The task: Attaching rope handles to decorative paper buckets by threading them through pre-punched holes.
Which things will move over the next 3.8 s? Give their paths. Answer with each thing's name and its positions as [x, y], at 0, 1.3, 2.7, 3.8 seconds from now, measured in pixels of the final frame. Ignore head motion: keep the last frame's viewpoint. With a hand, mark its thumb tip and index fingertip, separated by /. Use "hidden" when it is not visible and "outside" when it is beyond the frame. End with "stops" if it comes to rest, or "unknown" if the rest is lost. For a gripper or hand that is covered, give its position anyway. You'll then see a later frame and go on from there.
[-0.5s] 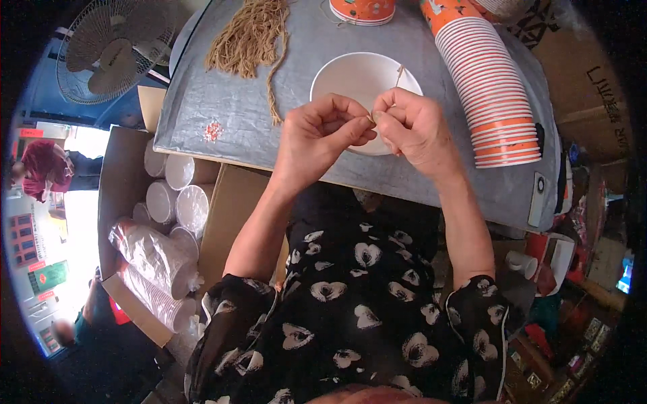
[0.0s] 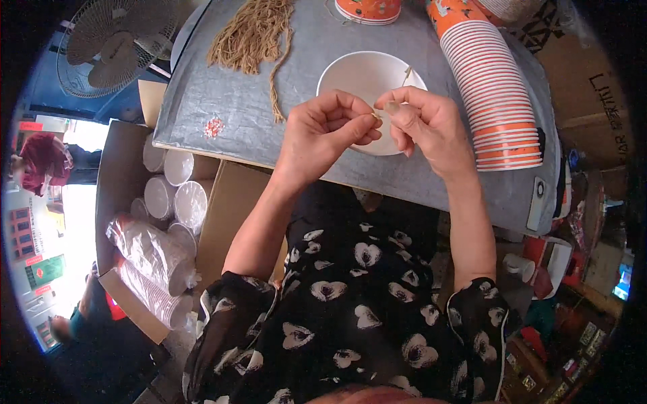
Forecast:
tan twine rope handle: [378, 113] [377, 112] [375, 107] [375, 91]
left hand: [369, 118]/[368, 112] [377, 122]/[370, 112] [363, 111]/[367, 98] [363, 94]/[371, 97]
right hand: [389, 106]/[380, 110] [386, 106]/[383, 115] [387, 99]/[382, 105] [399, 97]/[393, 94]

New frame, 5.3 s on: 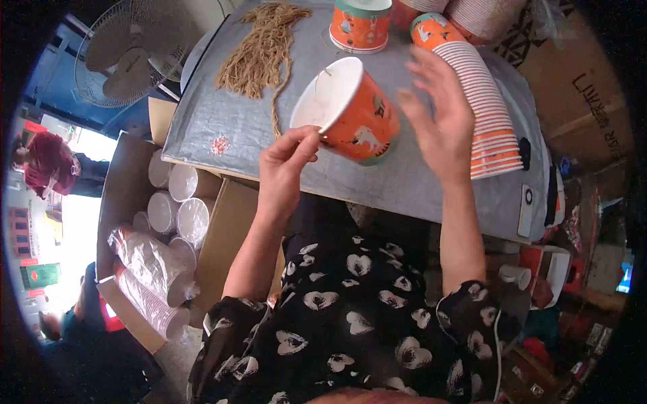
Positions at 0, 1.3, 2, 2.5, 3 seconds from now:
orange printed paper bucket: [349, 113] outside [353, 19] [366, 21] [363, 24]
tan twine rope handle: [319, 133] hidden [324, 44] [335, 38] [332, 38]
left hand: [315, 138]/[321, 132] [312, 0]/outside [311, 36]/[316, 39] [326, 31]/[326, 32] [322, 32]/[321, 34]
right hand: [402, 96]/[421, 55] outside [357, 0]/outside [366, 8]/outside [363, 13]/outside

